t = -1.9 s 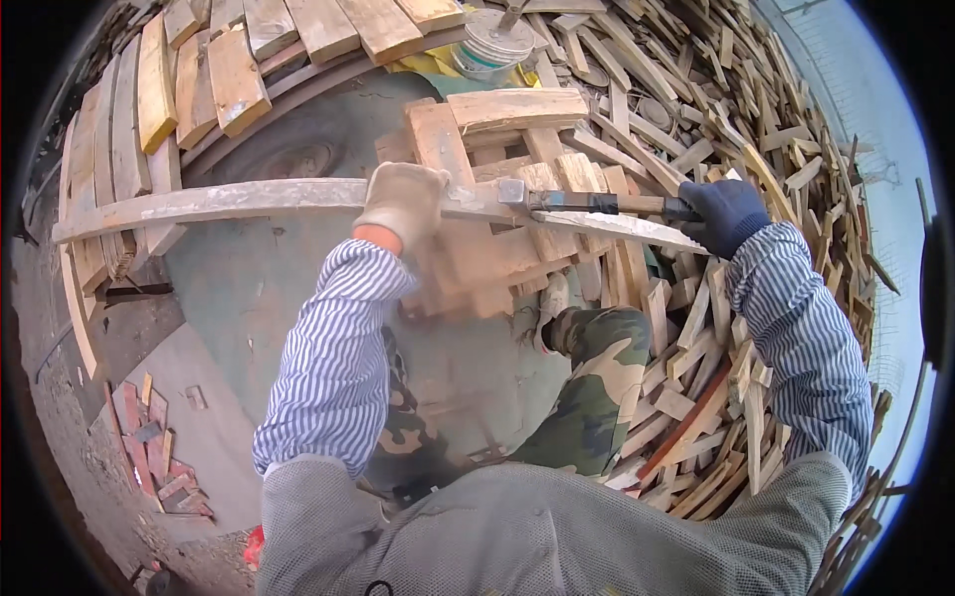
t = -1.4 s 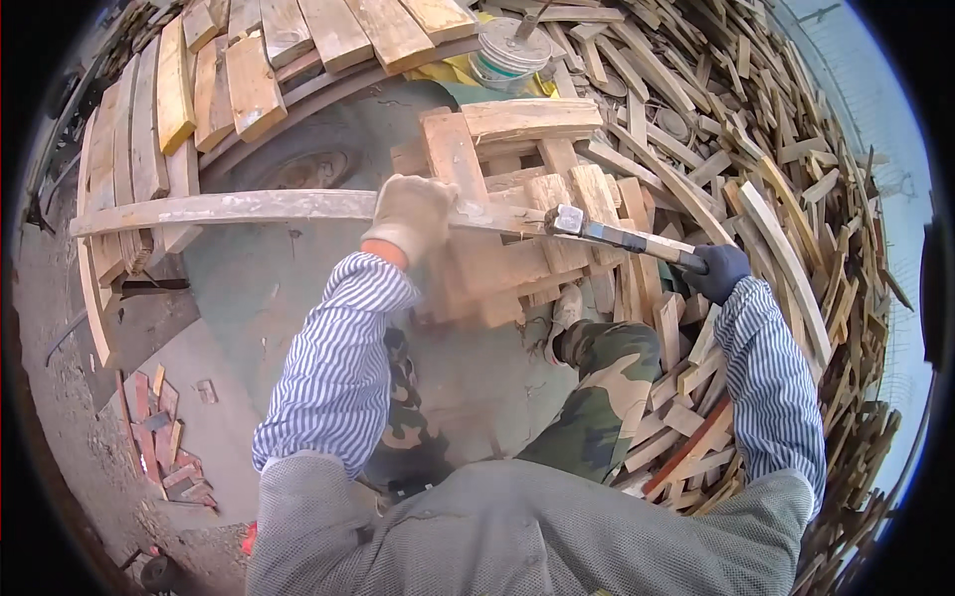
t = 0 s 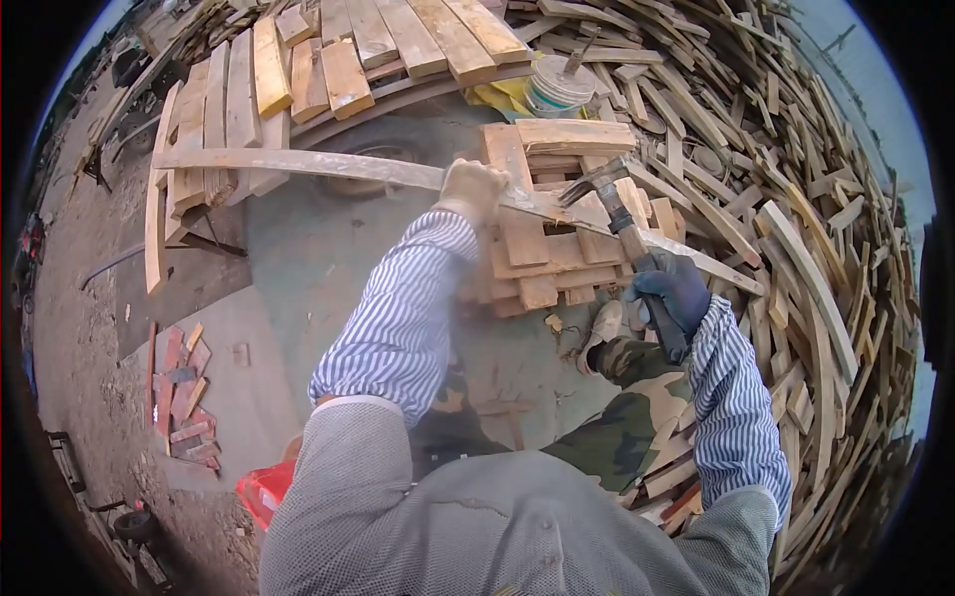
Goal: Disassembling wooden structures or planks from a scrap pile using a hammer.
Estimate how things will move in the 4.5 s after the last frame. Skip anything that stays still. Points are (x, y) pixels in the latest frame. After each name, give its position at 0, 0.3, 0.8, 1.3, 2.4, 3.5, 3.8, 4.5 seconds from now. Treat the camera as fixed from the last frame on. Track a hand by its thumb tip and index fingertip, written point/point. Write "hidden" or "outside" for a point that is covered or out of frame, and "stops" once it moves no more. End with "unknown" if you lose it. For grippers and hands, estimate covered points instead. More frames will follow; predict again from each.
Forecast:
long weathered wooden plank: (421, 176) (419, 179) (425, 182) (423, 179) (424, 173) (499, 186) (529, 195) (493, 182)
claw hammer with taped handle: (630, 238) (630, 221) (631, 221) (637, 220) (629, 182) (699, 293) (659, 267) (673, 280)
left hand: (493, 203)/(497, 187) (493, 197)/(500, 187) (491, 197)/(498, 189) (494, 199)/(498, 186) (492, 193)/(495, 178) (485, 202)/(490, 170) (487, 203)/(488, 171) (570, 235)/(594, 181)
right hand: (639, 280)/(635, 274) (652, 247)/(646, 252) (689, 268)/(687, 241) (682, 257)/(684, 240) (696, 182)/(698, 177) (665, 315)/(661, 311) (643, 276)/(650, 280) (659, 269)/(656, 271)

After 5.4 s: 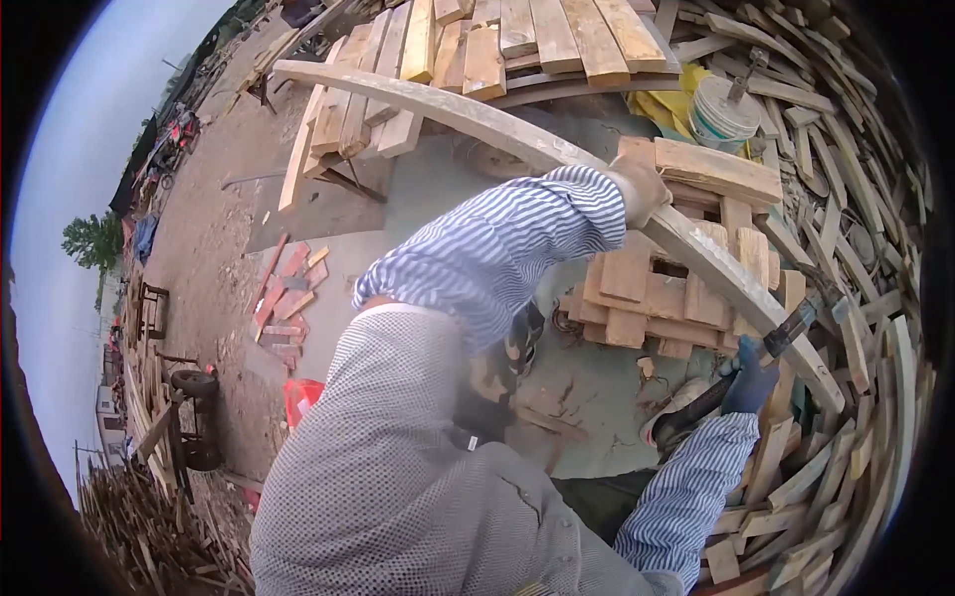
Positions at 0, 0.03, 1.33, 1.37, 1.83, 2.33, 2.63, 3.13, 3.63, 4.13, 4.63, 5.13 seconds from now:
long weathered wooden plank: (567, 158) (551, 147) (530, 159) (532, 160) (553, 173) (572, 184) (564, 196) (560, 202) (564, 191) (555, 187) (523, 169) (504, 161)
claw hammer with taped handle: (768, 350) (767, 351) (736, 322) (736, 322) (744, 329) (764, 379) (756, 373) (761, 385) (809, 353) (793, 352) (816, 330) (813, 328)
left hand: (637, 217)/(653, 210) (623, 203)/(640, 196) (658, 248)/(690, 194) (663, 249)/(694, 198) (648, 226)/(671, 208) (636, 235)/(655, 205) (637, 232)/(650, 223) (639, 241)/(657, 237) (644, 229)/(659, 221) (640, 234)/(652, 222) (646, 233)/(661, 226) (647, 238)/(658, 229)
right hand: (746, 339)/(747, 341) (746, 339)/(745, 343) (705, 333)/(705, 336) (705, 333)/(705, 336) (713, 337)/(715, 340) (737, 387)/(739, 386) (733, 385)/(730, 386) (748, 404)/(747, 411) (830, 448)/(846, 428) (800, 409)/(811, 399) (860, 403)/(873, 391) (868, 401)/(874, 384)

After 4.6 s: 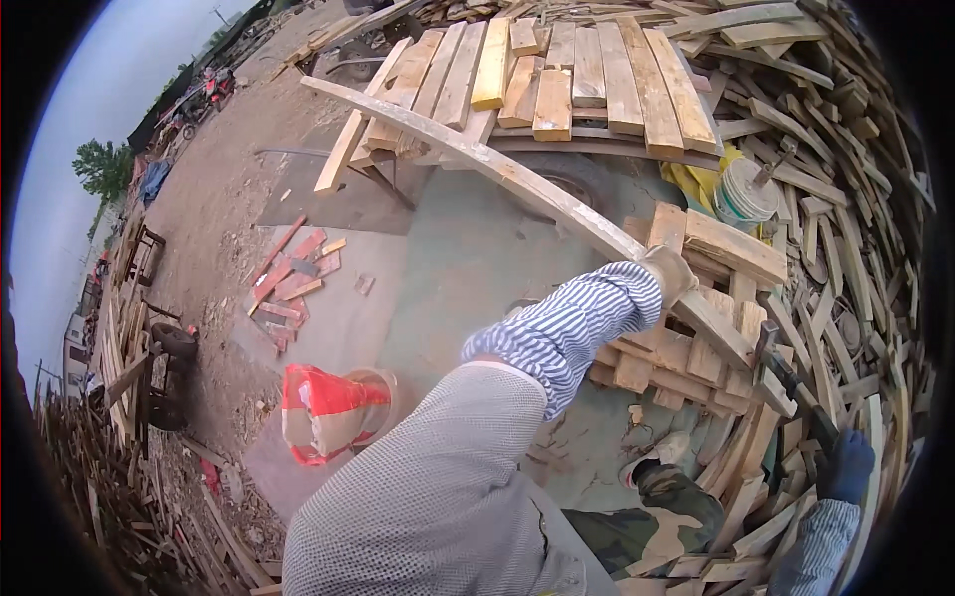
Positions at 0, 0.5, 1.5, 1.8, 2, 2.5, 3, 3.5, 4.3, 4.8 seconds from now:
long weathered wooden plank: (575, 213) (556, 201) (623, 238) (627, 242) (621, 253) (610, 250) (623, 246) (622, 238) (617, 234) (609, 232)
claw hammer with taped handle: (798, 395) (795, 395) (777, 439) (745, 444) (764, 438) (753, 427) (778, 411) (795, 380) (787, 412) (793, 433)
right hand: (829, 459)/(842, 449) (836, 461)/(843, 447) (768, 488)/(777, 485) (740, 483)/(754, 476) (739, 489)/(744, 486) (741, 472)/(746, 462) (781, 474)/(792, 465) (816, 431)/(829, 424) (774, 453)/(779, 457) (744, 488)/(747, 490)

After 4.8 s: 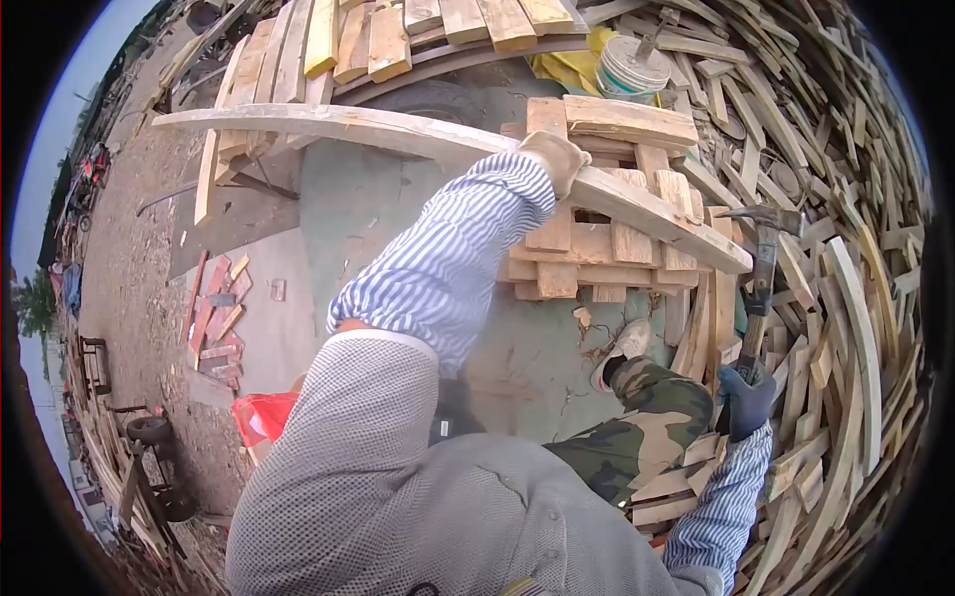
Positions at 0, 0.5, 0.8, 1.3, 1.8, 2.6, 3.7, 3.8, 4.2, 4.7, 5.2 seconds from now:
long weathered wooden plank: (470, 145) (434, 131) (411, 129) (478, 143) (487, 139) (484, 112) (476, 86) (476, 86) (476, 86) (452, 90) (436, 119)
claw hammer with taped handle: (758, 298) (684, 451) (662, 453) (685, 416) (692, 406) (691, 397) (614, 383) (582, 336) (536, 280) (526, 279) (526, 279)
left hand: (561, 184)/(577, 166) (547, 216)/(558, 168) (477, 196)/(452, 161) (435, 130)/(450, 127) (450, 118)/(450, 123) (443, 88)/(450, 98) (271, 364)/(281, 359) (276, 355)/(286, 350) (341, 221)/(342, 206) (477, 96)/(483, 99) (456, 106)/(466, 107)
right hand: (723, 369)/(728, 369) (657, 449)/(659, 451) (655, 429)/(659, 421) (650, 439)/(650, 438) (653, 437)/(651, 437) (652, 430)/(649, 434) (624, 348)/(612, 356) (604, 298)/(588, 310) (550, 280)/(547, 286) (751, 265)/(769, 265) (789, 286)/(780, 287)

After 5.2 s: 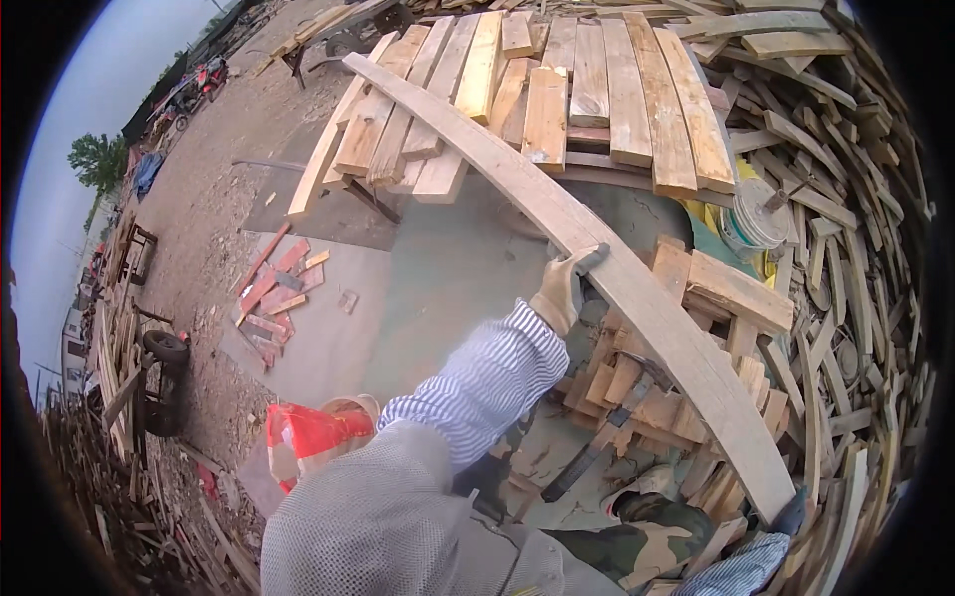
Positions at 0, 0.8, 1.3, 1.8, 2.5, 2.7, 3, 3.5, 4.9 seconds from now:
long weathered wooden plank: (567, 226) (562, 148) (536, 185) (466, 152) (481, 199) (453, 170) (451, 178) (463, 204) (573, 30)
left hand: (600, 250)/(607, 247) (543, 133)/(559, 139) (539, 192)/(552, 192) (450, 158)/(448, 130) (473, 198)/(479, 184) (451, 190)/(449, 164) (438, 175)/(449, 172) (447, 197)/(465, 192) (412, 318)/(413, 310)
right hand: (803, 485)/(796, 481) (827, 472)/(823, 463) (765, 545)/(759, 532) (733, 502)/(754, 484) (690, 557)/(714, 551) (701, 538)/(721, 527) (699, 530)/(722, 516) (689, 565)/(720, 554) (746, 128)/(751, 112)

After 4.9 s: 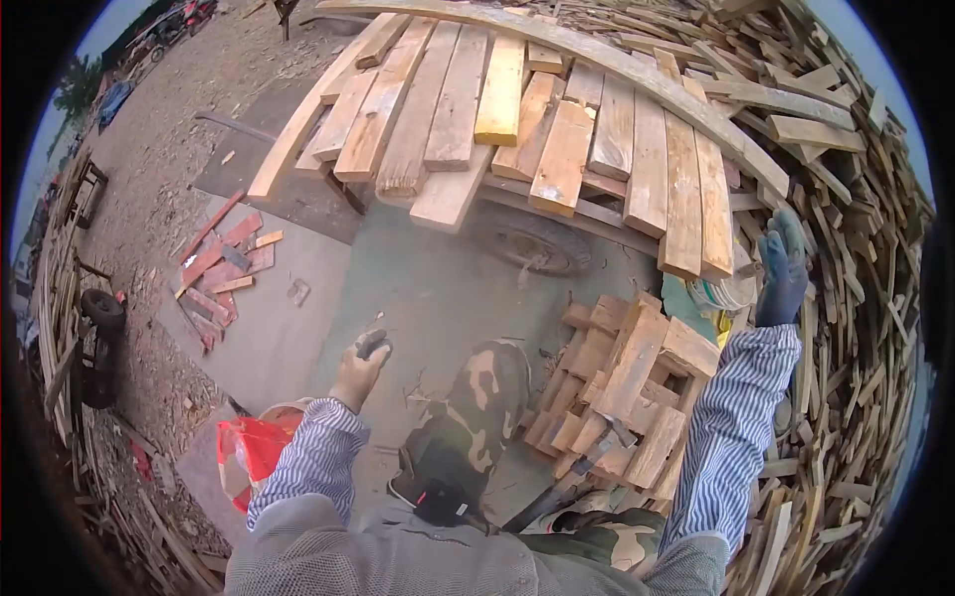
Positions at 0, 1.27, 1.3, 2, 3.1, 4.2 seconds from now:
claw hammer with taped handle: (579, 469) (579, 469) (579, 469) (579, 469) (569, 460) (641, 505)
short wooden block: (315, 153) (323, 178) (323, 177) (290, 282) (630, 480) (584, 403)
left hand: (383, 346)/(382, 334) (342, 155)/(338, 123) (343, 153)/(338, 121) (239, 286)/(251, 259) (601, 484)/(639, 418) (604, 434)/(641, 391)
right hand: (773, 248)/(779, 226) (545, 187)/(567, 160) (545, 187)/(567, 160) (458, 317)/(475, 247) (549, 470)/(560, 471) (620, 505)/(621, 501)

